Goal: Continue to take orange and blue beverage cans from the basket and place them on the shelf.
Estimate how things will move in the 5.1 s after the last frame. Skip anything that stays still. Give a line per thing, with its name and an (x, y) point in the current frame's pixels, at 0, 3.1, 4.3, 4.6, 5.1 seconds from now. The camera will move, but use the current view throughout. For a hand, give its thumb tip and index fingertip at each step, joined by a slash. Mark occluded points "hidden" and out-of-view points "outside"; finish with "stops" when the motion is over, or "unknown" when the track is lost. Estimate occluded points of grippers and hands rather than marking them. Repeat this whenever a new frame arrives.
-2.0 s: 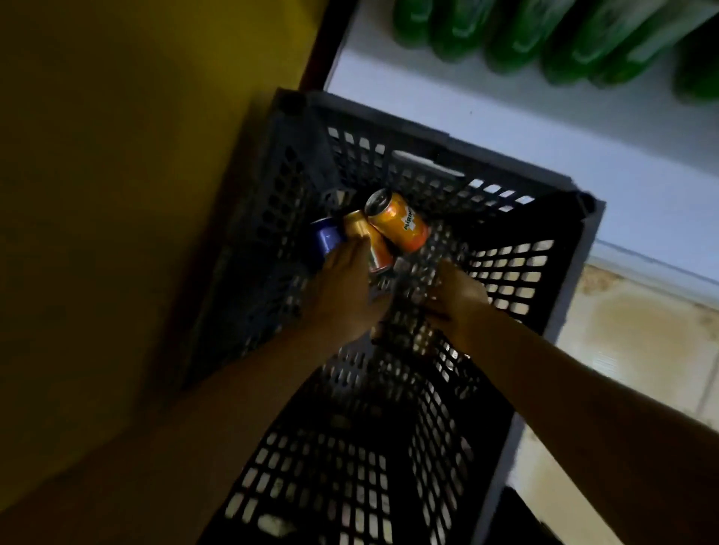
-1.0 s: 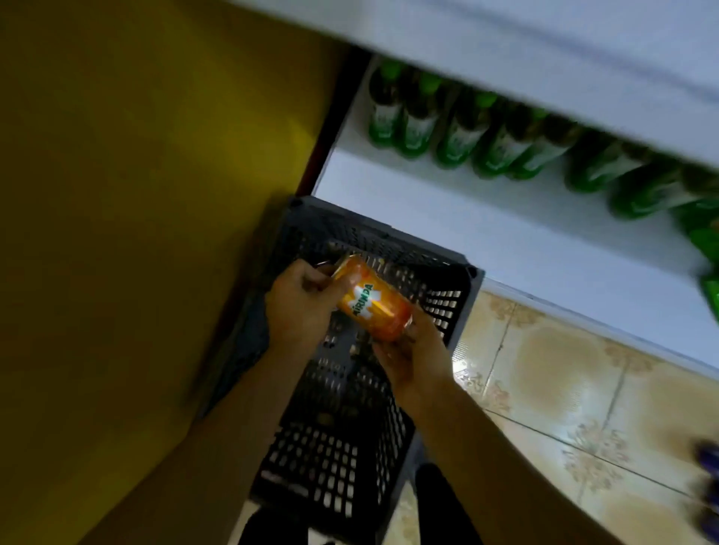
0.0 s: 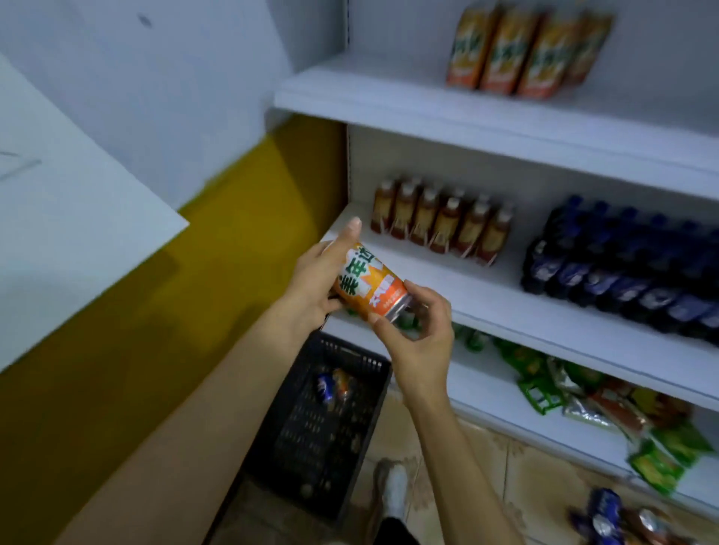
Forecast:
orange Mirinda can: (370, 283) (584, 49) stops
left hand: (364, 225)/(358, 245) (563, 41)/outside (285, 381)/(260, 346) (315, 392)/(310, 377) (340, 375)/(333, 366)
right hand: (373, 315)/(401, 284) (606, 81)/(611, 52) (325, 375)/(337, 348) (331, 402)/(335, 401) (343, 392)/(341, 393)

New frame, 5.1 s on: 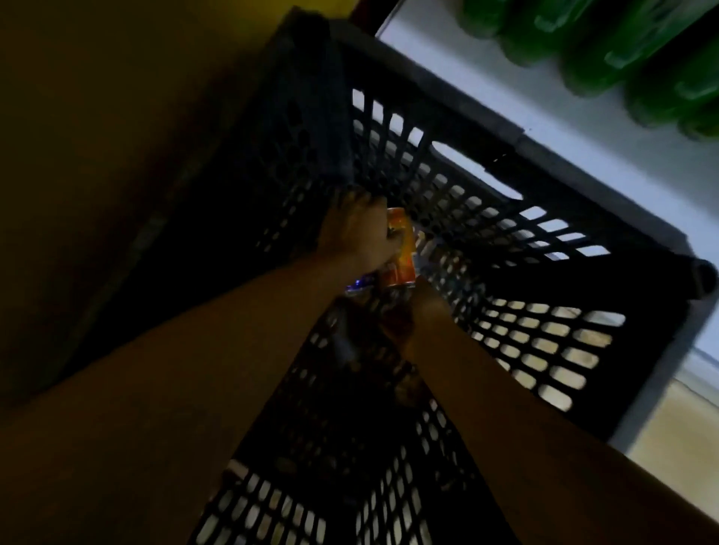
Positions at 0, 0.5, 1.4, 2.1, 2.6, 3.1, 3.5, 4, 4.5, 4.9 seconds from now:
orange Mirinda can: (398, 247) (425, 272) hidden hidden hidden hidden hidden hidden hidden hidden
left hand: (402, 231)/(381, 197) (434, 212)/(420, 218) unknown
right hand: (401, 282)/(397, 287) (450, 281)/(419, 289) unknown

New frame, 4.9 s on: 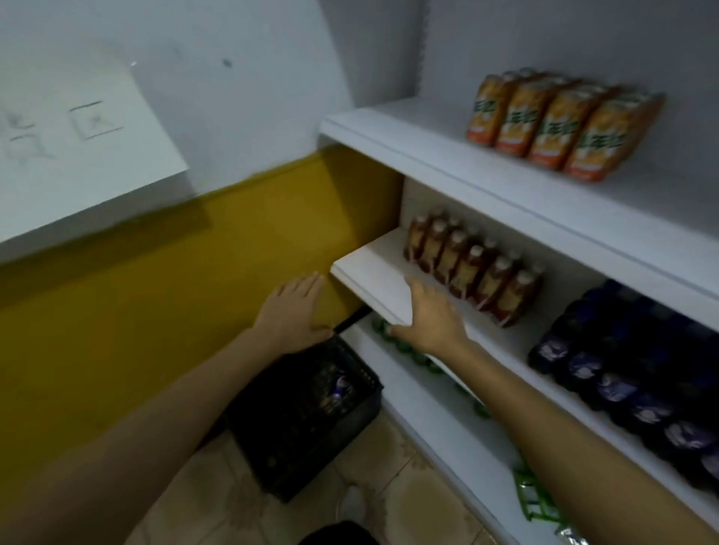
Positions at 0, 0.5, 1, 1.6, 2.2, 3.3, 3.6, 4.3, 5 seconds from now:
blue Pepsi can: (339, 389) (339, 389) (339, 389) (338, 384) (320, 392) (282, 423) (380, 526) hidden outside
left hand: (338, 327)/(322, 269) (271, 398)/(257, 351) (272, 400)/(271, 393) (335, 400)/(331, 394) (312, 385)/(316, 399) (282, 404)/(300, 442) (384, 486)/(420, 521) unknown
right hand: (385, 326)/(408, 271) (321, 407)/(343, 376) (300, 398)/(316, 397) (330, 389)/(345, 390) (310, 393)/(320, 397) (300, 374)/(304, 381) (411, 479)/(417, 470) unknown

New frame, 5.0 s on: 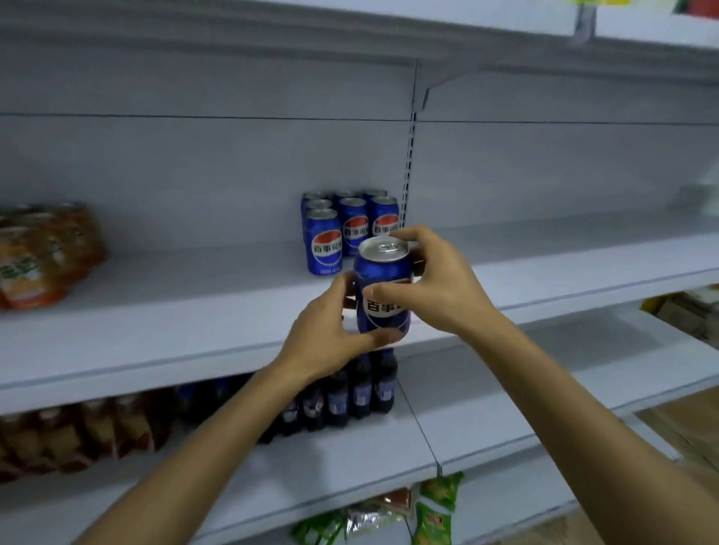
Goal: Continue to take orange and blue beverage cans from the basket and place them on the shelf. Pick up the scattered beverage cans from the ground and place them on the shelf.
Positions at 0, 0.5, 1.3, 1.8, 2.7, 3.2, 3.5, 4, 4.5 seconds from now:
blue Pepsi can: (383, 288) (367, 243) (358, 239) stops
left hand: (406, 333)/(374, 275) (342, 266)/(338, 202) (342, 262)/(339, 207) (586, 486)/(588, 406) outside unknown
right hand: (366, 286)/(386, 231) (358, 240)/(371, 213) (361, 264)/(392, 202) (635, 501)/(677, 423) outside outside unknown

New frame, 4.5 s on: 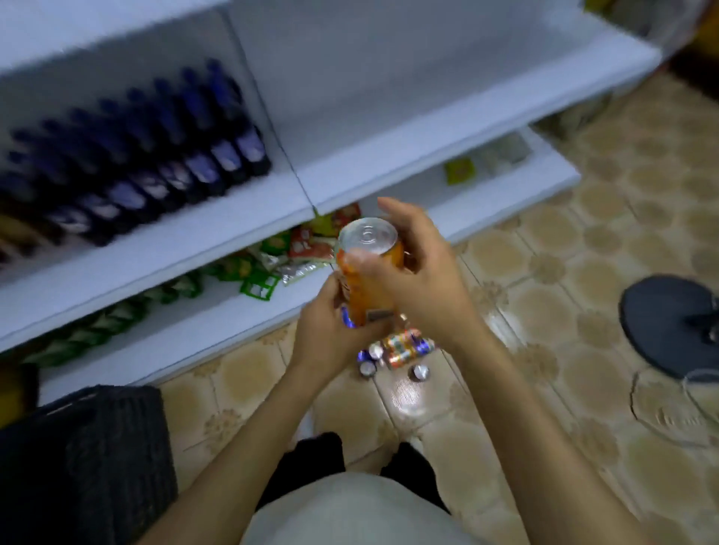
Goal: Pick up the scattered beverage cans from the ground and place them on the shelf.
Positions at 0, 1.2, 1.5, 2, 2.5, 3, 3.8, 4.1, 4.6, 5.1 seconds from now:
orange Mirinda can: (370, 271) outside outside outside outside outside outside stops
left hand: (394, 324)/(371, 285) outside outside outside outside outside outside outside (238, 321)/(270, 249) (367, 313)/(387, 276)
right hand: (348, 253)/(372, 202) outside outside outside outside outside outside outside (303, 399)/(403, 347) (411, 390)/(456, 374)

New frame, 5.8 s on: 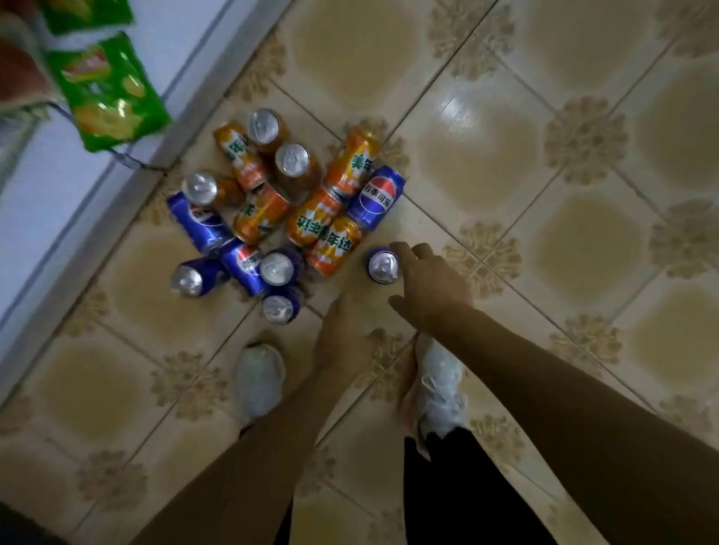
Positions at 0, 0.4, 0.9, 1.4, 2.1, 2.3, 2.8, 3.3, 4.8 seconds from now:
left hand: (383, 327)/(351, 286) (399, 294)/(370, 257) unknown
right hand: (393, 299)/(395, 246) (375, 289)/(379, 254) unknown

